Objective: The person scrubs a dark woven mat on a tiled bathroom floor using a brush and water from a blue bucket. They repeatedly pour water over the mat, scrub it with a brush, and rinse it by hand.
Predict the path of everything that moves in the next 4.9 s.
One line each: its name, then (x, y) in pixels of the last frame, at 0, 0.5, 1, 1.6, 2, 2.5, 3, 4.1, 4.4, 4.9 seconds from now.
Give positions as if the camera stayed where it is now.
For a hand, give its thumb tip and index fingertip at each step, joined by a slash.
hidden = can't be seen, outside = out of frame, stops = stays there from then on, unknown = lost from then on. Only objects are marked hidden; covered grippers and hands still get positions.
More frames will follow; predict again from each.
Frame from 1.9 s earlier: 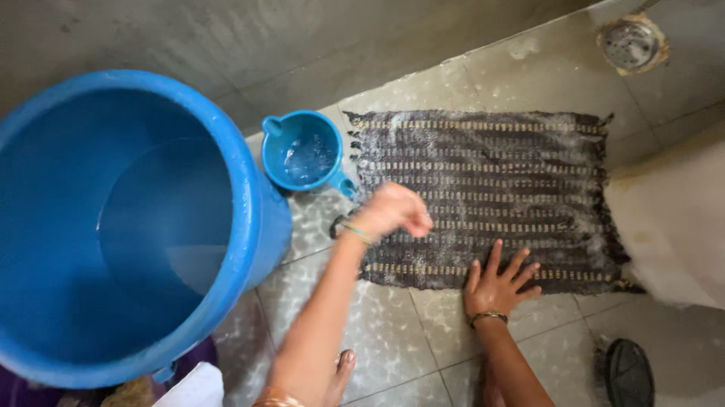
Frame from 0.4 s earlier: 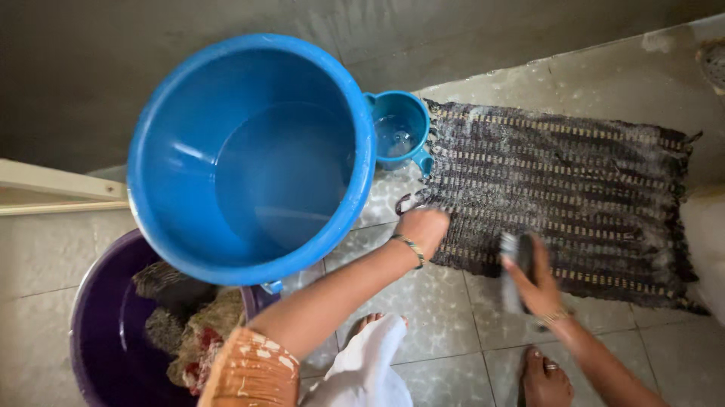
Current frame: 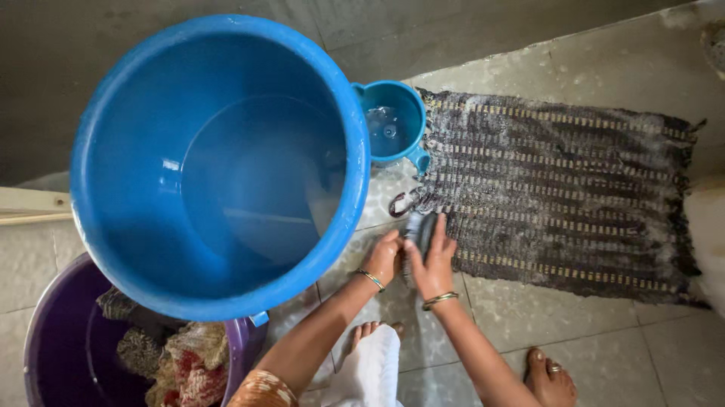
scrub brush with dark back and blue-white bristles: (420, 241) (478, 239) (527, 248) (567, 260) (564, 257) (452, 210) (437, 192) (461, 220) (573, 210) (575, 200)
left hand: (403, 249)/(403, 245) (400, 248)/(399, 251) (397, 247)/(395, 249) (398, 248)/(400, 251) (405, 266)/(407, 259) (401, 295)/(427, 275) (399, 295)/(425, 272) (440, 239)/(439, 200) (439, 240)/(436, 201) (444, 234)/(437, 195)
right hand: (410, 242)/(445, 214) (461, 241)/(503, 218) (497, 246)/(541, 227) (559, 240)/(601, 228) (549, 257)/(591, 238) (447, 224)/(437, 196) (431, 215)/(420, 186) (457, 230)/(472, 200) (540, 210)/(568, 181) (566, 189)/(592, 169)

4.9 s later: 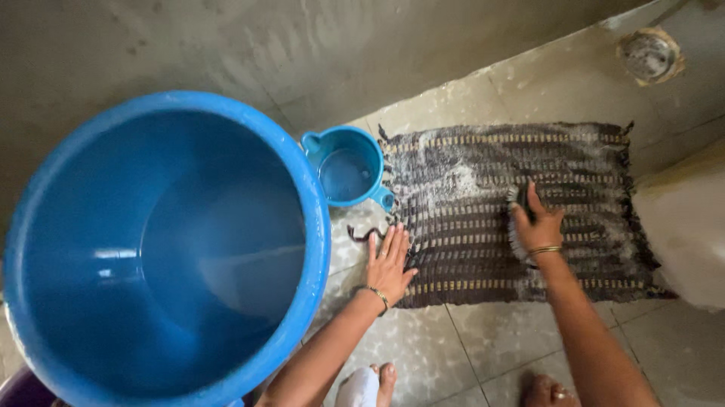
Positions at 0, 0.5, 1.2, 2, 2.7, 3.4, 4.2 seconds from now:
scrub brush with dark back and blue-white bristles: (524, 215) (496, 257) (436, 229) (514, 260) (391, 264) (392, 223) (375, 200)
small blue plastic mug: (347, 167) (351, 159) (353, 140) (331, 147) stops
left hand: (412, 266)/(398, 228) (373, 192)/(362, 190) (371, 179)/(357, 180) (428, 276)/(433, 239) (419, 338)/(432, 306) (419, 344)/(438, 306) (396, 302)/(399, 267)
right hand: (515, 204)/(533, 183) (506, 245)/(512, 222) (444, 204)/(439, 202) (499, 269)/(522, 231) (406, 288)/(373, 268) (384, 235)/(386, 225) (371, 216)/(368, 210)

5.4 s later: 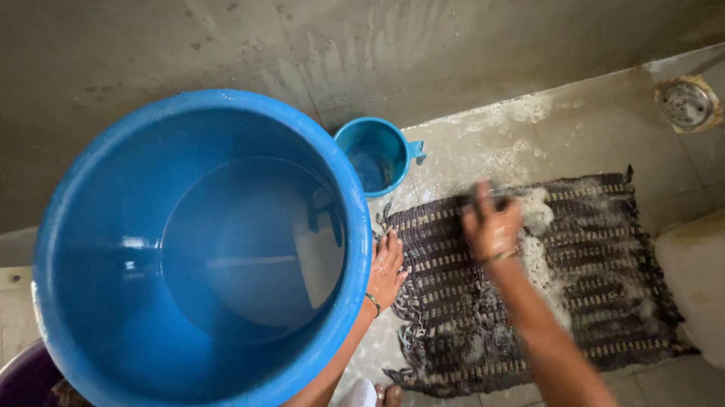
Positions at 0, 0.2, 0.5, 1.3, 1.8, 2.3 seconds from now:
scrub brush with dark back and blue-white bristles: (487, 207) (421, 224) (516, 200) (590, 223) outside outside
left hand: (405, 272)/(398, 239) (404, 273)/(397, 240) (406, 272)/(398, 240) (421, 284)/(404, 243) stops
right hand: (464, 204)/(485, 194) (419, 236)/(416, 205) (496, 209)/(503, 178) (562, 234)/(579, 206) (515, 381)/(503, 329) (556, 381)/(560, 375)

